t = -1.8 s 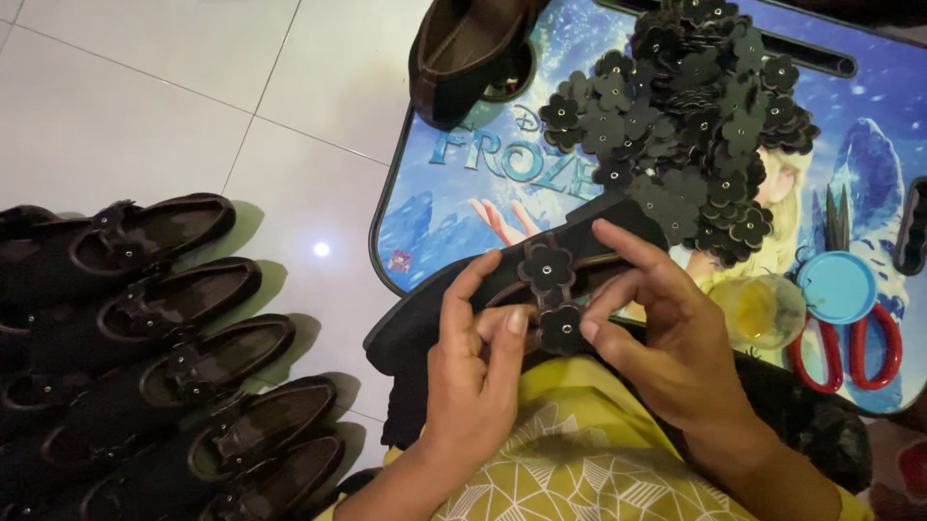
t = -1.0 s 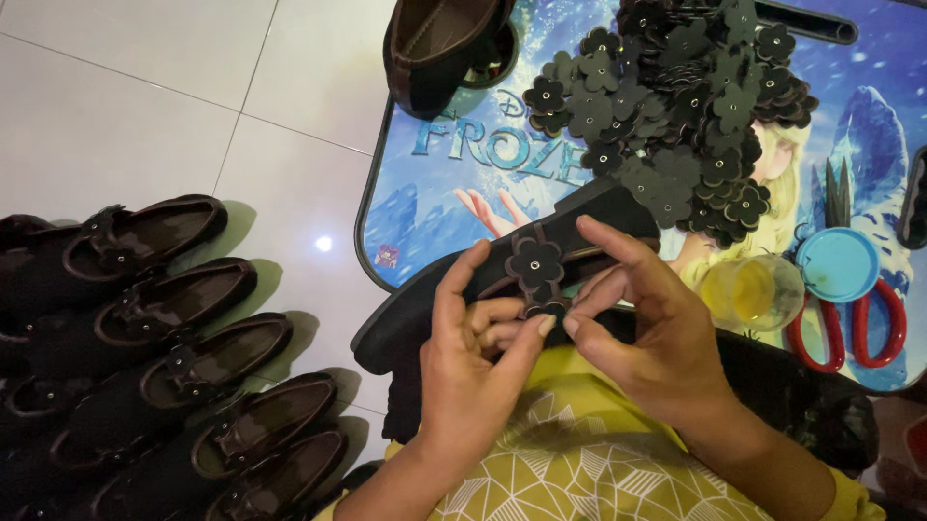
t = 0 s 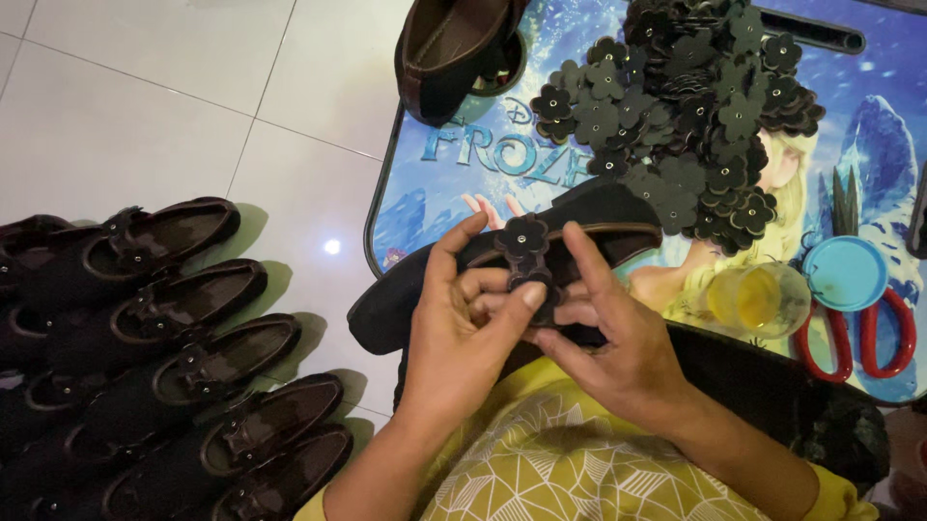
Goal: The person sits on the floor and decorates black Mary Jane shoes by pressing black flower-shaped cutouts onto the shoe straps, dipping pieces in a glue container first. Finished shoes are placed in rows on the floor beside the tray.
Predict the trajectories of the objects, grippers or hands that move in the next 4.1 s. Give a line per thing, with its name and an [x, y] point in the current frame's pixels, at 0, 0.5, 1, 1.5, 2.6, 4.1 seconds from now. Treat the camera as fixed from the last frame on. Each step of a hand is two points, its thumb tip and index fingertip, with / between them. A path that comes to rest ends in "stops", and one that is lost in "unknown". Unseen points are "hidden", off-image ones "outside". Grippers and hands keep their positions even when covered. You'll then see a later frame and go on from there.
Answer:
black Mary Jane shoe: [503, 269] [508, 278] [506, 279] [490, 244] [463, 248] [476, 252]
black flower cutout: [537, 302] [545, 318] [543, 325] [515, 277] [447, 270] [466, 291]
left hand: [531, 297]/[482, 221] [544, 309]/[500, 235] [544, 318]/[508, 242] [465, 227]/[448, 173] [468, 281]/[453, 105] [391, 277]/[369, 235]
right hand: [538, 345]/[576, 233] [578, 316]/[599, 258] [550, 288]/[547, 253] [535, 240]/[594, 155] [550, 278]/[666, 166] [567, 273]/[671, 156]

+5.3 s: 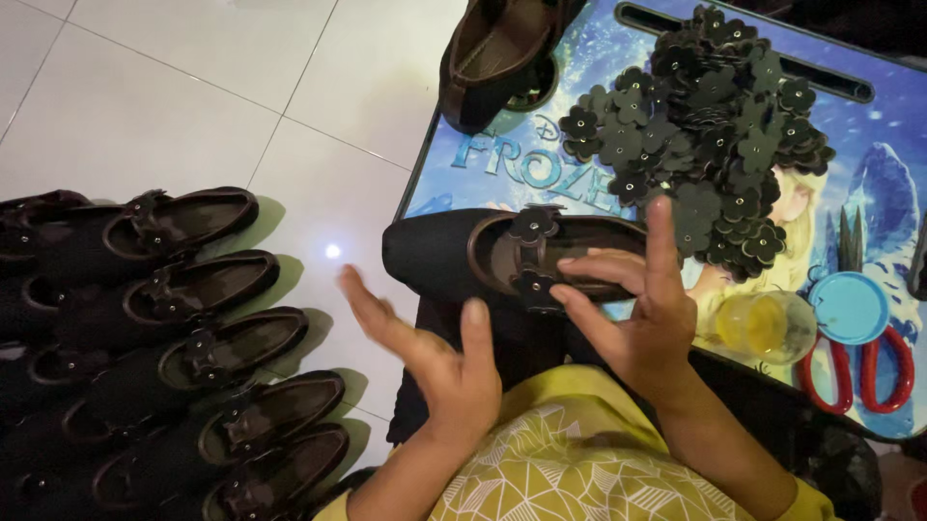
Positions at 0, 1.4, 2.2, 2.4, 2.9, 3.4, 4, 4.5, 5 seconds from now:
black flower cutout: [536, 288] [554, 277] [554, 276] [553, 276] [554, 280] [545, 280] [546, 294] [542, 281] [547, 294]
left hand: [475, 303]/[376, 268] [518, 238]/[496, 183] [544, 268]/[498, 177] [548, 274]/[499, 177] [543, 276]/[499, 180] [535, 274]/[497, 179] [544, 250]/[498, 166] [545, 271]/[512, 187] [553, 290]/[512, 193]
right hand: [558, 291]/[668, 201] [572, 276]/[669, 179] [575, 268]/[673, 168] [570, 266]/[670, 169] [585, 278]/[668, 169] [570, 283]/[644, 166] [566, 253]/[640, 150] [544, 308]/[624, 195] [574, 275]/[564, 224]

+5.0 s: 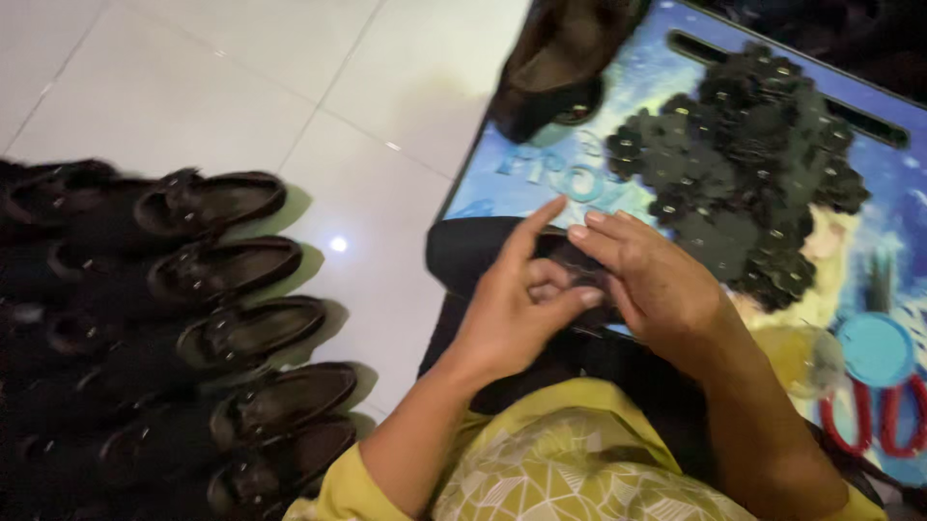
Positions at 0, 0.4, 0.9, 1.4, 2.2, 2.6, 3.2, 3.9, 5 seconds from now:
black Mary Jane shoe: [562, 271] [568, 260] [526, 296] [268, 249] [167, 143] [184, 141] stops
black flower cutout: [584, 307] [587, 318] [591, 332] [258, 297] hidden hidden hidden hidden hidden
left hand: [592, 304]/[558, 205] [595, 289]/[567, 189] [370, 312]/[273, 241] [30, 281]/[21, 268] [188, 80]/[138, 62] [244, 130]/[210, 134] [287, 70]/[229, 56] [670, 248]/[682, 215] [691, 313]/[692, 274]
right hand: [612, 291]/[612, 239] [610, 261]/[597, 226] [617, 290]/[584, 260] [360, 288]/[320, 256] [474, 266]/[473, 228] [478, 284]/[472, 230] [451, 276]/[453, 236] [775, 421]/[858, 393] [792, 408]/[839, 391]

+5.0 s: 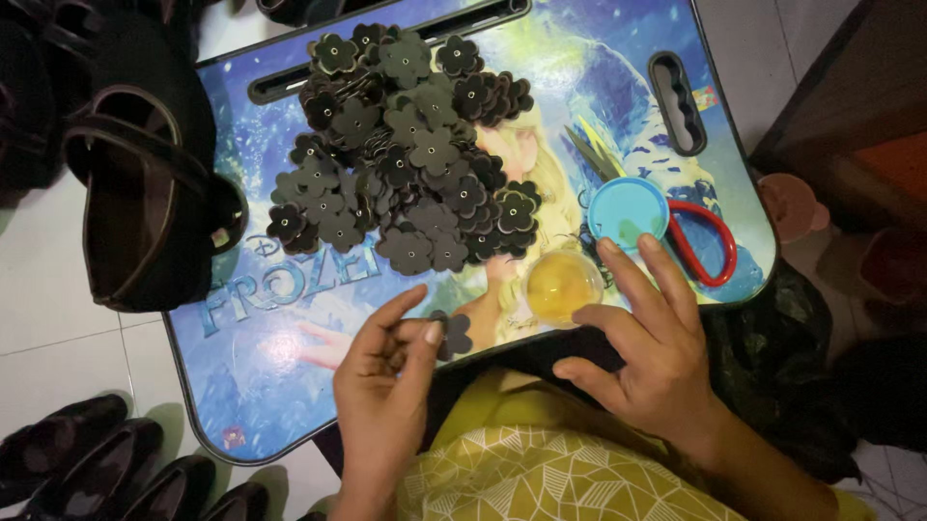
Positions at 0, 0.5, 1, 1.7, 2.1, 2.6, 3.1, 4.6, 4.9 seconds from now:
black Mary Jane shoe: [145, 162] [145, 162] [145, 162] [145, 162] [145, 162] [145, 162] [145, 162] [146, 163] [142, 216]
black flower cutout: [450, 334] [481, 327] [496, 346] [475, 341] [464, 342] [490, 348] [501, 355] [456, 362] [427, 387]
left hand: [432, 334]/[418, 292] [462, 348]/[444, 289] [467, 376]/[422, 293] [445, 356]/[396, 285] [436, 358]/[387, 291] [457, 366]/[409, 292] [466, 376]/[407, 298] [199, 209]/[128, 189] [168, 265]/[144, 261]
right hand: [553, 361]/[583, 313] [563, 377]/[582, 338] [535, 371]/[506, 354] [578, 356]/[562, 331] [564, 336]/[579, 325] [548, 392]/[553, 350] [537, 383]/[502, 371] [487, 358]/[492, 314] [460, 386]/[448, 323]

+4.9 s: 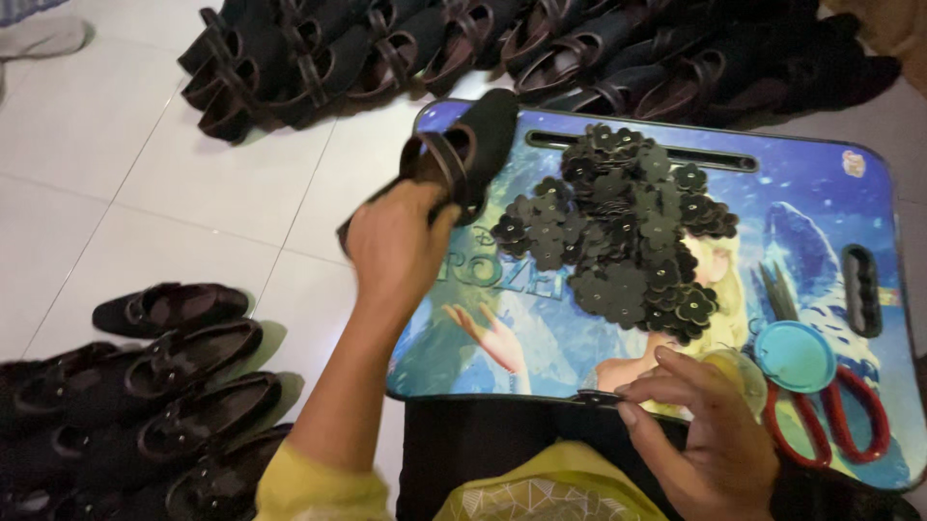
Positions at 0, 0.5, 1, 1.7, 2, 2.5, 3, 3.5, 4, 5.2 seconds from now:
black Mary Jane shoe: [435, 177] [441, 383] [438, 370] [446, 362] [446, 362] [447, 365] [452, 370] [453, 370] [455, 371] [466, 378]
black flower cutout: [604, 397] [476, 430] [460, 421] [456, 411] [453, 411] [452, 413] [459, 415] [461, 414] [459, 418] [451, 443]
left hand: [453, 214]/[439, 204] [447, 437]/[433, 416] [440, 447]/[430, 402] [447, 412]/[432, 408] [447, 411]/[429, 413] [445, 409]/[431, 410] [459, 408]/[430, 419] [461, 408]/[428, 422] [460, 409]/[427, 432] [449, 443]/[428, 443]
right hand: [624, 413]/[663, 349] [500, 431]/[487, 357] [478, 416]/[466, 342] [471, 414]/[473, 337] [466, 417]/[475, 337] [480, 404]/[489, 333] [503, 415]/[501, 341] [494, 420]/[502, 344] [481, 422]/[495, 342] [499, 441]/[520, 343]

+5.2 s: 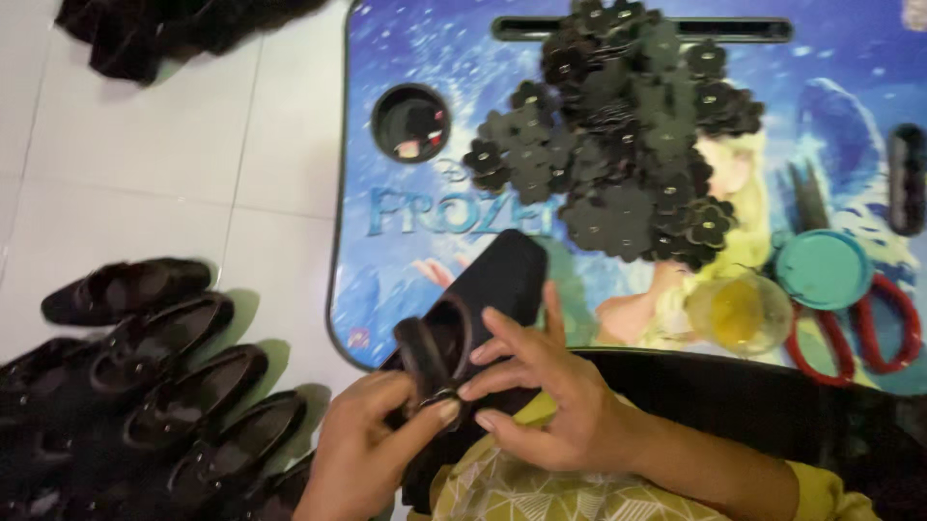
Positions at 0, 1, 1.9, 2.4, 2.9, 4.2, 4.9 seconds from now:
black Mary Jane shoe: [449, 347] [467, 219] stops
black flower cutout: [445, 408] [455, 165] stops
black flower cutout: hidden hidden hidden [722, 202] [697, 356] [653, 358] [578, 376]
left hand: [440, 416]/[419, 416] [694, 244]/[712, 208] [700, 214]/[692, 176] [708, 209]/[713, 186] [671, 363]/[665, 297] [626, 366]/[594, 276] [546, 373]/[533, 289]
right hand: [493, 415]/[504, 310] [738, 361]/[777, 319] [730, 390]/[778, 351] [791, 426]/[791, 397] [763, 380]/[738, 351] [691, 397]/[675, 371] [609, 387]/[618, 373]

